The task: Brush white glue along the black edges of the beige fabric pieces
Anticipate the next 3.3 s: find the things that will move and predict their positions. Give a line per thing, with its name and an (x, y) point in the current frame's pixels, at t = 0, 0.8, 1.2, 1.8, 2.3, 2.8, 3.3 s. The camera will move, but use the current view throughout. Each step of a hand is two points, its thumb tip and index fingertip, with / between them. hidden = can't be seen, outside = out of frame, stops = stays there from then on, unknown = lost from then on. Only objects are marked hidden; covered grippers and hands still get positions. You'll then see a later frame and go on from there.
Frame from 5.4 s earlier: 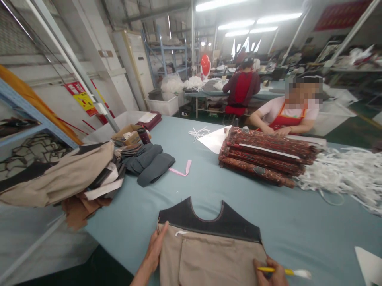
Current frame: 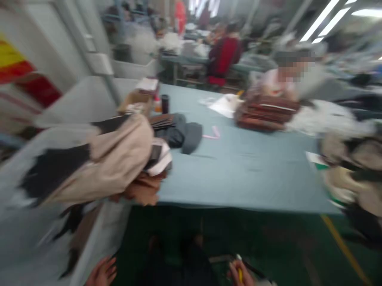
yellow-handled glue brush: hidden hidden (374, 272) outside outside outside outside
beige fabric piece with black edge: hidden (380, 202) (380, 202) (381, 199) outside outside outside

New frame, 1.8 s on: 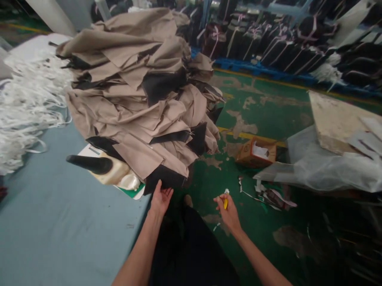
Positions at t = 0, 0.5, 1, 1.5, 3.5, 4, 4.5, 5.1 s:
yellow-handled glue brush: (226, 201) (216, 187) (237, 149) (283, 126) hidden outside outside outside
beige fabric piece with black edge: (152, 165) (144, 156) (173, 137) (235, 128) (204, 255) outside hidden hidden
left hand: (163, 179)/(167, 180) (163, 156)/(158, 155) (159, 123)/(159, 126) (192, 97)/(205, 99) (199, 236)/(191, 239) outside unknown
right hand: (218, 196)/(219, 199) (205, 189)/(210, 189) (211, 159)/(224, 154) (259, 127)/(271, 128) unknown

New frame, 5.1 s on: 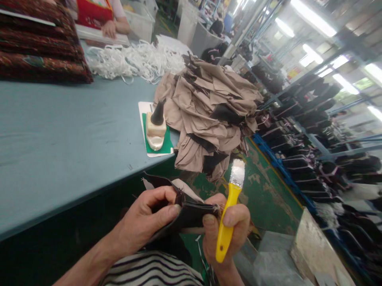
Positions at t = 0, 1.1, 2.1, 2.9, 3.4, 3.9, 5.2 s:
yellow-handled glue brush: (230, 209) (235, 224) (225, 198) (199, 176) (225, 171) (207, 178) (206, 183)
beige fabric piece with black edge: (188, 211) (192, 221) (187, 211) (180, 192) (167, 181) (162, 189) (159, 186)
left hand: (183, 204)/(176, 216) (211, 230)/(205, 228) (177, 210)/(183, 210) (180, 200)/(182, 207) (167, 210)/(185, 205) (165, 215)/(182, 201) (168, 205)/(174, 214)
right hand: (208, 211)/(222, 222) (204, 223)/(216, 242) (213, 213)/(210, 198) (198, 180)/(186, 173) (236, 164)/(221, 171) (211, 164)/(207, 177) (207, 182)/(207, 192)

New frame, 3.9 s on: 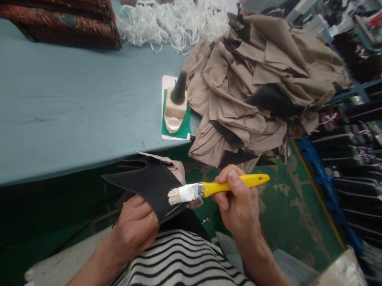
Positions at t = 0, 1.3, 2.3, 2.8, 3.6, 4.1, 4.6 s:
yellow-handled glue brush: (218, 188) (213, 204) (185, 168) (173, 163) (215, 163) (189, 162) (211, 219)
beige fabric piece with black edge: (158, 181) (157, 176) (158, 174) (152, 175) (156, 175) (154, 179) (144, 208)
left hand: (155, 212)/(178, 204) (159, 204)/(166, 214) (160, 201)/(171, 208) (161, 205)/(170, 215) (152, 191)/(159, 202) (149, 172)/(159, 162) (152, 182)/(155, 166)
right hand: (230, 170)/(219, 185) (212, 208)/(211, 216) (183, 146)/(187, 166) (153, 165)/(171, 178) (224, 144)/(218, 166) (200, 163)/(183, 170) unknown

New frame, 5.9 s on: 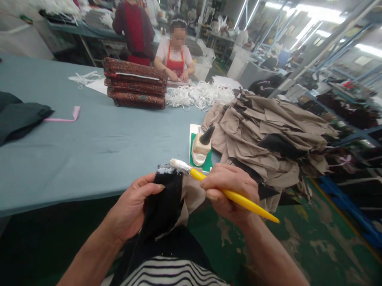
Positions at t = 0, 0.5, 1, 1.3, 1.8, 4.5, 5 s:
yellow-handled glue brush: (218, 186) (132, 178) (109, 157) (123, 156) (124, 147) hidden hidden
beige fabric piece with black edge: (172, 200) (121, 181) (123, 163) (134, 153) (110, 172) hidden hidden
left hand: (171, 188)/(173, 176) (122, 170)/(129, 162) (118, 158)/(122, 154) (126, 154)/(129, 151) (113, 172)/(121, 167) unknown
right hand: (204, 196)/(199, 193) (117, 178)/(123, 179) (97, 157)/(97, 161) (111, 154)/(110, 160) (117, 150)/(110, 149) unknown

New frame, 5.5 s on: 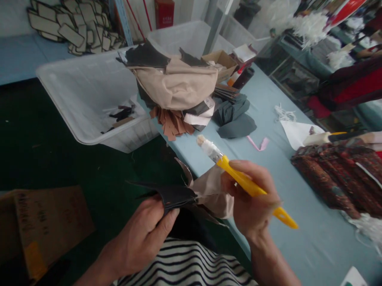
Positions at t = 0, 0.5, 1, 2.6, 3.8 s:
yellow-handled glue brush: (244, 179) (233, 188) (253, 213) (295, 246) (247, 206)
beige fabric piece with black edge: (191, 197) (179, 184) (180, 190) (212, 207) (197, 198)
left hand: (175, 209)/(187, 205) (169, 208)/(172, 225) (167, 203)/(170, 221) (197, 213)/(195, 238) (183, 220)/(184, 247)
right hand: (259, 198)/(225, 173) (260, 174)/(237, 187) (271, 236)/(242, 225) (324, 276)/(282, 264) (243, 184)/(237, 203)

